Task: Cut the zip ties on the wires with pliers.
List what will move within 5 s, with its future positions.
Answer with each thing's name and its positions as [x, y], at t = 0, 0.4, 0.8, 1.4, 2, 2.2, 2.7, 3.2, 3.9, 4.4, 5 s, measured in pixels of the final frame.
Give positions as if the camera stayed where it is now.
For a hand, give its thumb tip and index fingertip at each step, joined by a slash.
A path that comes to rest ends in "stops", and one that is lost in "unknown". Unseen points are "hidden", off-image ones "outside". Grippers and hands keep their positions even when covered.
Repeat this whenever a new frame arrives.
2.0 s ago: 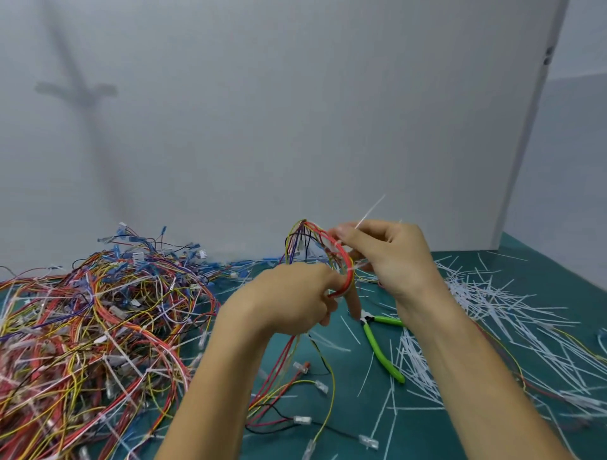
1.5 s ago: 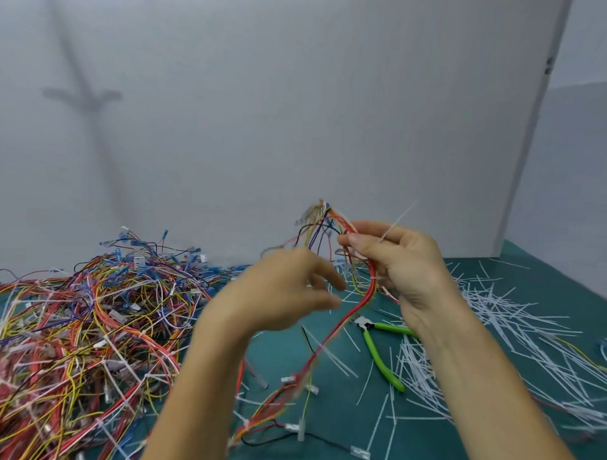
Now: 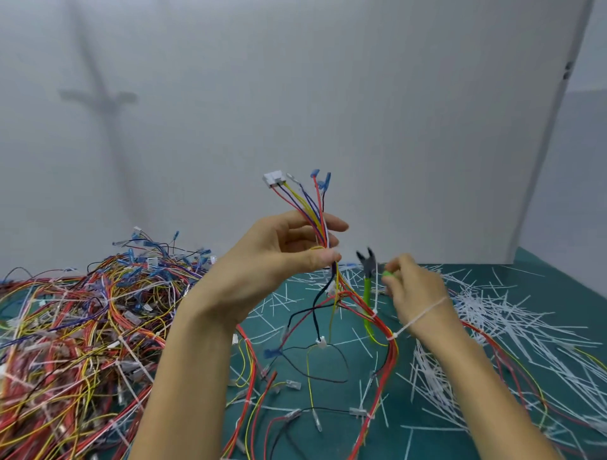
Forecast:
multicolored wire bundle: [349, 294] [324, 284] [337, 278] [335, 271] [338, 269] [337, 269] [338, 269] [337, 270] [338, 269] [333, 271] [354, 262]
green-handled cutting pliers: [373, 285] [427, 223] [387, 248] [366, 276] [361, 270] [360, 270] [363, 273] [360, 271] [360, 270] [379, 266] [385, 250]
left hand: [337, 250]/[346, 229] [304, 235]/[314, 222] [320, 237]/[326, 218] [324, 230]/[327, 203] [327, 232]/[330, 203] [325, 232]/[328, 203] [325, 232]/[328, 201] [325, 231]/[329, 204] [324, 232]/[329, 206] [312, 229]/[313, 211] [313, 206]/[319, 207]
right hand: [385, 272]/[386, 271] [444, 203]/[426, 214] [358, 233]/[352, 248] [347, 244]/[349, 288] [346, 245]/[358, 288] [344, 244]/[355, 288] [344, 242]/[352, 288] [341, 241]/[358, 285] [341, 243]/[365, 290] [360, 228]/[352, 269] [352, 258]/[354, 260]

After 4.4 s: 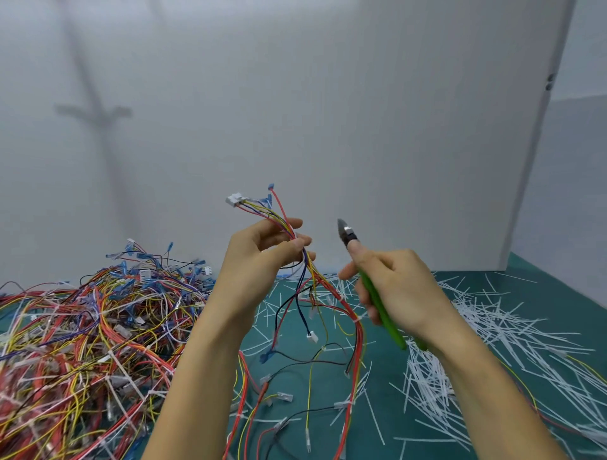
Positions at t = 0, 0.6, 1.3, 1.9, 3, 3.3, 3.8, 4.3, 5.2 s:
multicolored wire bundle: [322, 282] [343, 273] [357, 259] [324, 276] [305, 267] [309, 266] [312, 265] [313, 265] [316, 267]
green-handled cutting pliers: [368, 277] [373, 261] [386, 250] [357, 254] [351, 288] [354, 288] [357, 290] [357, 287] [362, 285]
left hand: [301, 241]/[303, 223] [301, 218]/[307, 219] [298, 206]/[289, 203] [334, 237]/[327, 239] [313, 241]/[318, 221] [317, 241]/[320, 221] [318, 244]/[323, 223] [318, 244]/[323, 222] [321, 249]/[328, 222]
right hand: [348, 239]/[342, 280] [341, 269]/[342, 271] [356, 250]/[351, 250] [329, 258]/[320, 253] [333, 246]/[304, 301] [335, 246]/[304, 301] [339, 247]/[304, 300] [339, 248]/[308, 295] [340, 245]/[330, 290]

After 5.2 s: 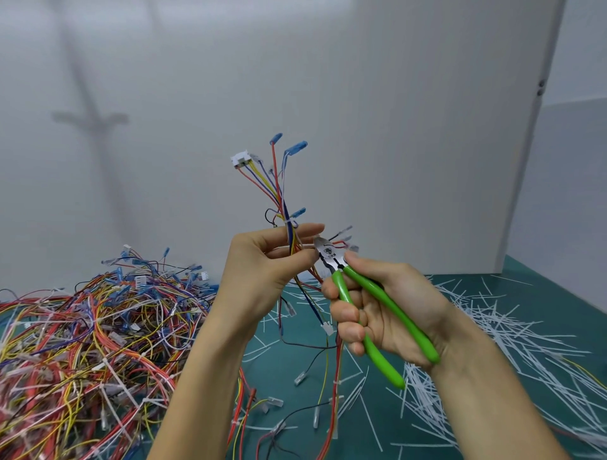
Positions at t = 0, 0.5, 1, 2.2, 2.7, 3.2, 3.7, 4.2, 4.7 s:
green-handled cutting pliers: [356, 290] [363, 274] [350, 271] [331, 273] [334, 272] [337, 280] [339, 288] [342, 300] [342, 299]
left hand: [316, 254]/[323, 227] [289, 243]/[290, 241] [307, 243]/[302, 225] [302, 247]/[281, 210] [306, 249]/[290, 209] [305, 255]/[292, 211] [309, 251]/[287, 213] [307, 261]/[292, 223] [307, 261]/[293, 226]
right hand: [334, 251]/[324, 296] [331, 266]/[331, 277] [307, 281]/[323, 278] [327, 258]/[340, 303] [325, 258]/[345, 301] [320, 256]/[349, 306] [318, 258]/[345, 311] [319, 261]/[332, 316] [317, 262]/[342, 318]

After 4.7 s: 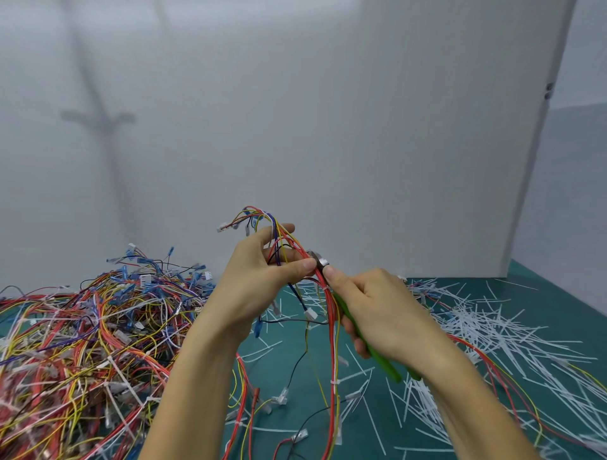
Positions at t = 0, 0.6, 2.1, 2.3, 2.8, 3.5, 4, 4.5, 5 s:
multicolored wire bundle: [324, 283] [319, 273] [314, 267] [312, 262] [316, 264] [288, 269] [267, 260] [242, 274] [278, 258]
green-handled cutting pliers: [348, 301] [355, 278] [362, 266] [341, 261] [338, 265] [364, 274] [342, 302] [359, 275] [385, 255]
left hand: [312, 262]/[299, 227] [307, 251]/[293, 227] [311, 238]/[320, 247] [305, 236]/[314, 239] [310, 238]/[319, 244] [293, 222]/[302, 237] [268, 216]/[288, 216] [271, 224]/[268, 237] [319, 260]/[294, 245]
right hand: [323, 264]/[347, 320] [317, 276]/[323, 287] [343, 236]/[332, 264] [338, 247]/[334, 290] [332, 246]/[334, 295] [328, 262]/[332, 277] [308, 311]/[311, 303] [331, 276]/[325, 273] [353, 246]/[351, 243]

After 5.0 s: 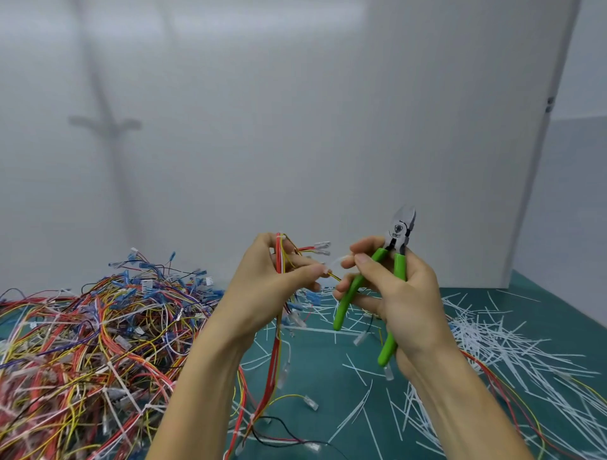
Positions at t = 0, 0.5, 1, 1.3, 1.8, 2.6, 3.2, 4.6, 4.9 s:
multicolored wire bundle: [280, 266] [269, 258] [273, 259] [275, 257] [275, 259] [304, 261] [276, 256] [300, 254] [299, 255]
green-handled cutting pliers: [387, 266] [351, 301] [349, 313] [350, 313] [356, 306] [366, 284] [375, 283] [342, 309] [341, 310]
left hand: [321, 269]/[296, 253] [306, 255]/[286, 240] [309, 257]/[292, 240] [308, 257]/[293, 239] [304, 263]/[294, 241] [317, 268]/[313, 237] [286, 265]/[268, 239] [306, 269]/[302, 244] [307, 268]/[303, 238]
right hand: [355, 255]/[353, 253] [338, 256]/[305, 309] [326, 268]/[303, 321] [328, 267]/[312, 318] [335, 257]/[315, 304] [330, 292]/[338, 287] [349, 260]/[347, 274] [322, 274]/[328, 323] [321, 278]/[332, 323]

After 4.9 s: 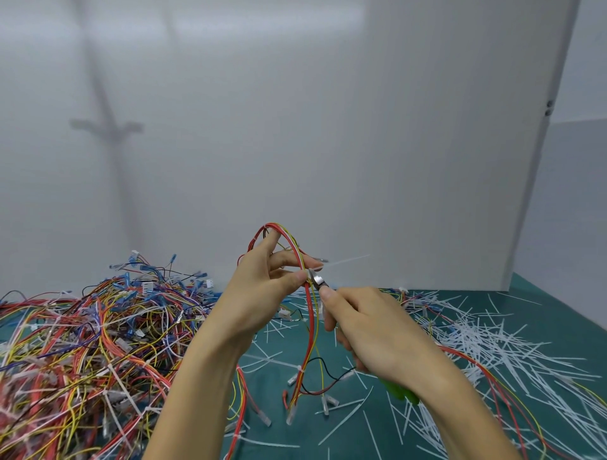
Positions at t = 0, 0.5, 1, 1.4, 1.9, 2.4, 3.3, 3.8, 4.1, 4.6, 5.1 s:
multicolored wire bundle: [300, 258] [300, 259] [302, 259] [303, 261] [303, 258] [304, 259] [357, 269] [346, 262] [333, 259] [325, 287] [333, 309]
green-handled cutting pliers: [341, 313] [348, 324] [343, 318] [344, 316] [344, 315] [350, 317] [395, 269] [396, 277] [386, 289] [359, 290] [360, 294]
left hand: [307, 271]/[303, 241] [307, 270]/[302, 243] [309, 274]/[305, 232] [311, 271]/[302, 240] [310, 264]/[303, 237] [314, 267]/[301, 226] [344, 287]/[336, 283] [324, 280]/[316, 268] [301, 255]/[305, 250] [303, 266]/[306, 261] [308, 273]/[310, 258]
right hand: [321, 280]/[332, 326] [323, 282]/[327, 331] [322, 281]/[334, 327] [322, 280]/[338, 327] [323, 278]/[335, 326] [329, 269]/[331, 321] [360, 251]/[363, 271] [367, 256]/[366, 278] [354, 268]/[351, 298] [339, 269]/[353, 295] [332, 278]/[345, 297]

